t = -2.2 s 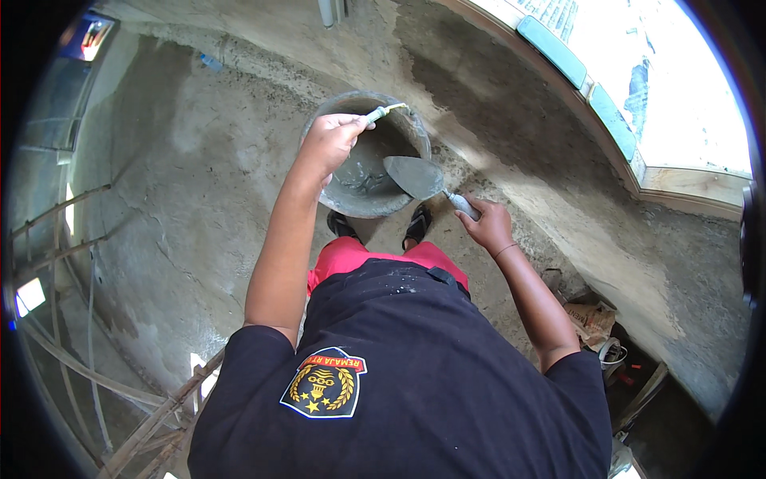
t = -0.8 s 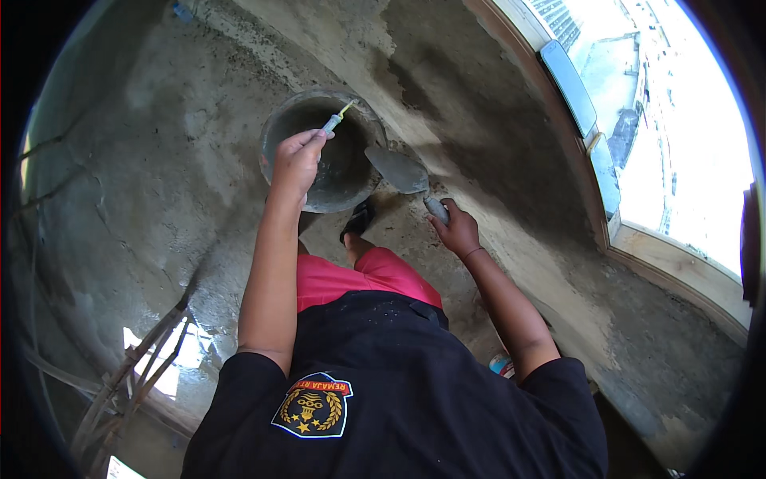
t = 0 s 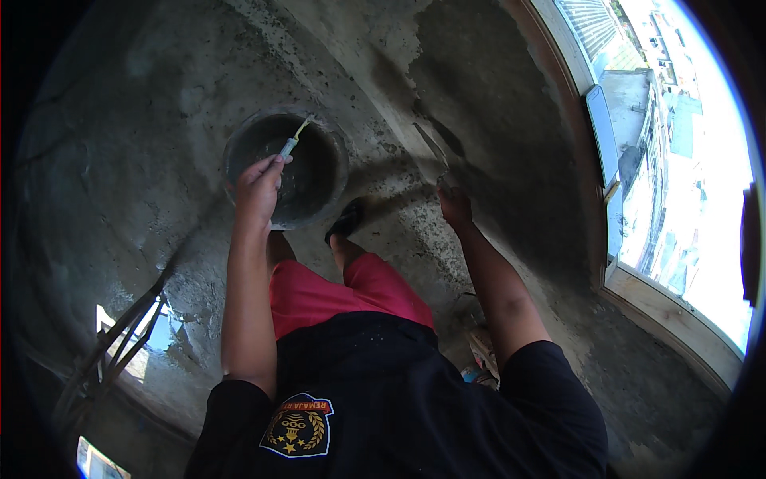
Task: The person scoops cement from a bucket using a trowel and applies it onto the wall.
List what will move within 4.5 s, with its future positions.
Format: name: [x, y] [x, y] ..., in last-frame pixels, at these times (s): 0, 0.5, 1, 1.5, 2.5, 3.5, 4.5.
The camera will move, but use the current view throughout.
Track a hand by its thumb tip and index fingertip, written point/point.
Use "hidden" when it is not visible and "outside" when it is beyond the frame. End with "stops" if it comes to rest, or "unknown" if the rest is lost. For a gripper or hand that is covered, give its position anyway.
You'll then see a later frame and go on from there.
grey cement bucket: [285, 169] [287, 175] [292, 174] [287, 177] [276, 183] [288, 180] [278, 184]
pointed metal trowel: [437, 156] [438, 146] [440, 145] [433, 149] [439, 155] [459, 150] [448, 140]
right hand: [437, 189]/[446, 194] [435, 183]/[446, 179] [438, 173]/[439, 181] [430, 180]/[442, 185] [438, 188]/[437, 188] [444, 182]/[448, 183] [438, 173]/[442, 171]

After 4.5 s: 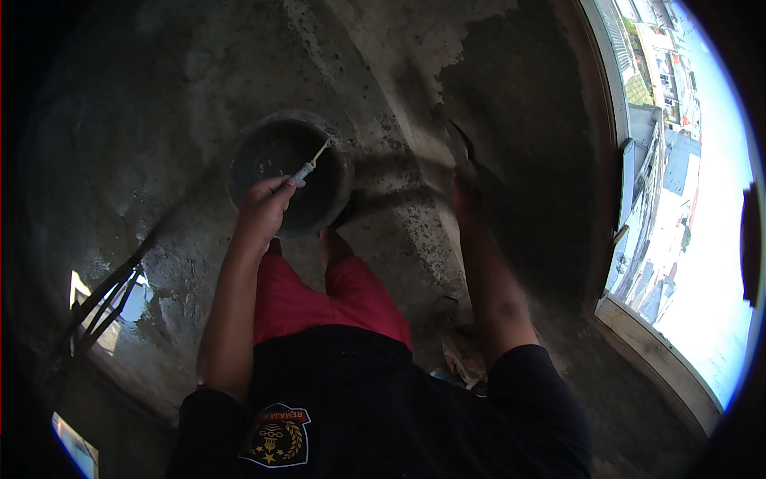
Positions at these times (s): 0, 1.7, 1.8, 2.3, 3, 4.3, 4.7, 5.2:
grey cement bucket: [291, 172] [256, 143] [258, 149] [284, 173] [331, 138] [368, 174] [352, 169] [310, 170]
pointed metal trowel: [458, 148] [293, 153] [292, 161] [285, 168] [380, 204] [406, 214] [418, 215] [432, 160]
left hand: [286, 184]/[295, 187] [326, 104]/[324, 122] [329, 103]/[330, 113] [342, 124]/[349, 127] [362, 92]/[368, 103] [397, 161]/[398, 168] [371, 159]/[372, 164] [320, 171]/[324, 174]
right hand: [444, 180]/[446, 178] [345, 172]/[345, 159] [342, 177]/[342, 165] [345, 196]/[353, 175] [402, 261]/[417, 249] [424, 265]/[436, 255] [427, 267]/[437, 257] [432, 198]/[436, 200]

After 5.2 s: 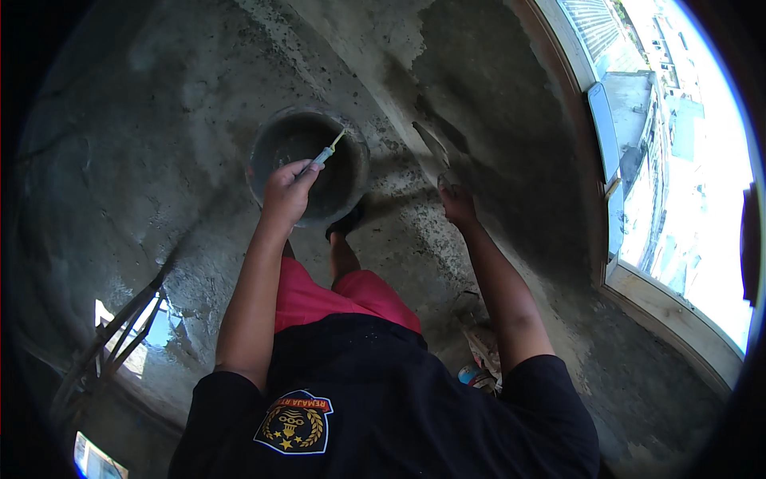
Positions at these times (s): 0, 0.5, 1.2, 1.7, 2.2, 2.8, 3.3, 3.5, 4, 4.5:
grey cement bucket: [308, 166] [294, 176] [294, 175] [285, 169] [285, 168] [284, 174] [291, 169] [293, 168] [300, 173] [301, 169]
pointed metal trowel: [437, 153] [448, 137] [449, 145] [449, 134] [455, 135] [450, 134] [465, 150] [449, 152] [459, 147] [446, 149]
left hand: [316, 166]/[322, 169] [299, 177]/[305, 178] [297, 179]/[303, 183] [292, 179]/[300, 180] [291, 176]/[298, 179] [296, 181]/[304, 187] [300, 181]/[308, 187] [306, 184]/[315, 188] [317, 183]/[324, 191] [322, 176]/[330, 181]
right hand: [440, 190]/[445, 192] [451, 169]/[454, 166] [444, 179]/[447, 178] [451, 162]/[455, 159] [457, 167]/[459, 161] [455, 166]/[458, 159] [466, 177]/[473, 178] [450, 180]/[458, 174] [459, 178]/[470, 169] [446, 181]/[457, 172]

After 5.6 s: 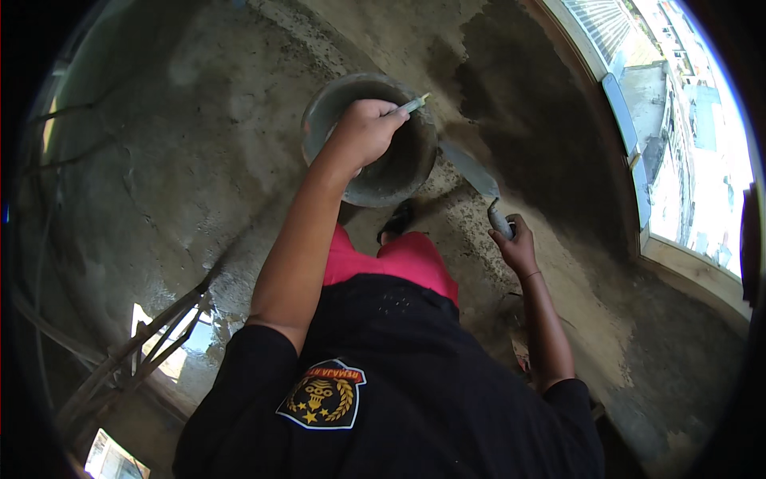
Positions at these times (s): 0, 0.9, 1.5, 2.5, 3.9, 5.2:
grey cement bucket: [370, 140] [354, 157] [365, 131] [388, 117] [366, 154] [371, 151]
pointed metal trowel: [478, 178] [403, 178] [430, 181] [438, 171] [482, 142] [494, 146]
left hand: [403, 113]/[407, 121] [401, 84]/[395, 86] [410, 92]/[413, 96] [408, 93]/[413, 98] [358, 142]/[362, 141] [385, 152]/[390, 153]
right hand: [496, 229]/[507, 224] [458, 186]/[457, 173] [459, 239]/[467, 219] [454, 220]/[466, 210] [481, 169]/[490, 170] [495, 174]/[499, 176]

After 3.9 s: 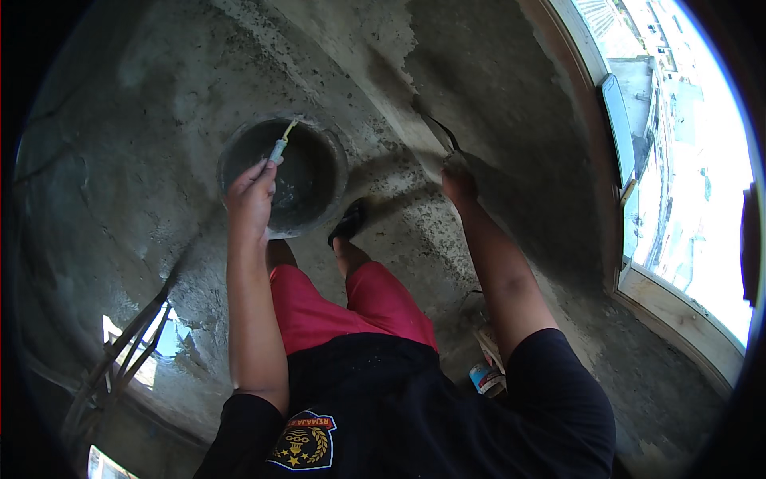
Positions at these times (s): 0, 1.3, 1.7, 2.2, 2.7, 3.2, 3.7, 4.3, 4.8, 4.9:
grey cement bucket: [284, 175] [291, 169] [294, 164] [287, 163] [308, 176] [310, 168] [303, 170] [302, 186] [286, 175] [285, 174]
pointed metal trowel: [443, 139] [457, 144] [451, 139] [432, 142] [440, 141] [442, 136] [446, 136] [448, 162] [417, 234] [402, 228]
left hand: [272, 162]/[280, 158] [306, 171]/[315, 170] [308, 167]/[317, 166] [292, 172]/[301, 171] [310, 186]/[318, 185] [314, 182]/[322, 181] [312, 182]/[318, 182] [301, 192]/[309, 190] [312, 173]/[320, 178] [313, 174]/[320, 178]
right hand: [440, 170]/[452, 171] [456, 177]/[461, 179] [449, 173]/[460, 178] [429, 176]/[440, 182] [440, 176]/[452, 184] [437, 171]/[451, 179] [445, 165]/[459, 172] [454, 186]/[465, 199] [404, 286]/[408, 288] [390, 286]/[403, 282]

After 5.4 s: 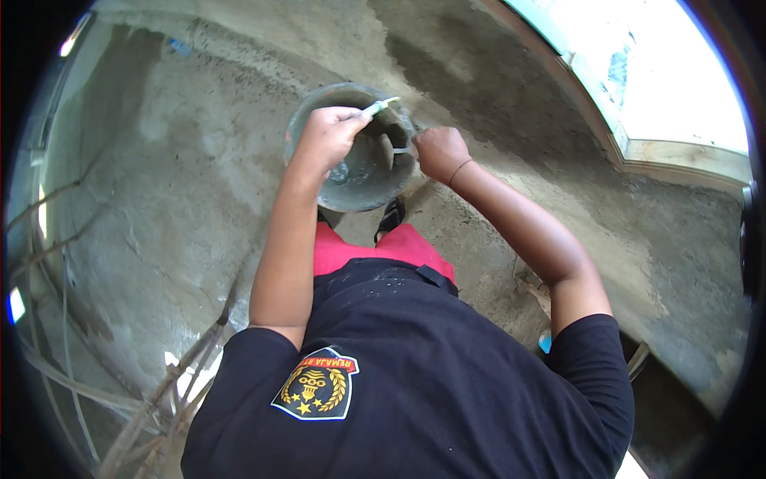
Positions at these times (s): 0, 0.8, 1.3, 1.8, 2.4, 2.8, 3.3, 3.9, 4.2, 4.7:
grey cement bucket: [351, 146] [361, 158] [345, 143] [336, 136] [339, 130] [347, 135] [343, 155] stops
pointed metal trowel: [390, 151] [378, 175] [413, 177] [399, 178] [416, 167] [454, 146] [443, 115] [464, 110] [454, 117] [461, 113]
left hand: [368, 116]/[372, 124] [381, 126]/[386, 130] [361, 110]/[369, 115] [345, 108]/[353, 113] [346, 108]/[354, 112] [351, 117]/[357, 122] [336, 146]/[342, 146] [333, 154]/[339, 154] [339, 151]/[346, 153] [343, 153]/[351, 156]
right hand: [425, 153]/[428, 154] [428, 180]/[427, 168] [447, 211]/[459, 205] [427, 215]/[441, 209] [439, 207]/[454, 201] [468, 187]/[477, 180] [452, 139]/[465, 143] [460, 136]/[474, 141] [460, 137]/[472, 147] [463, 135]/[478, 143]

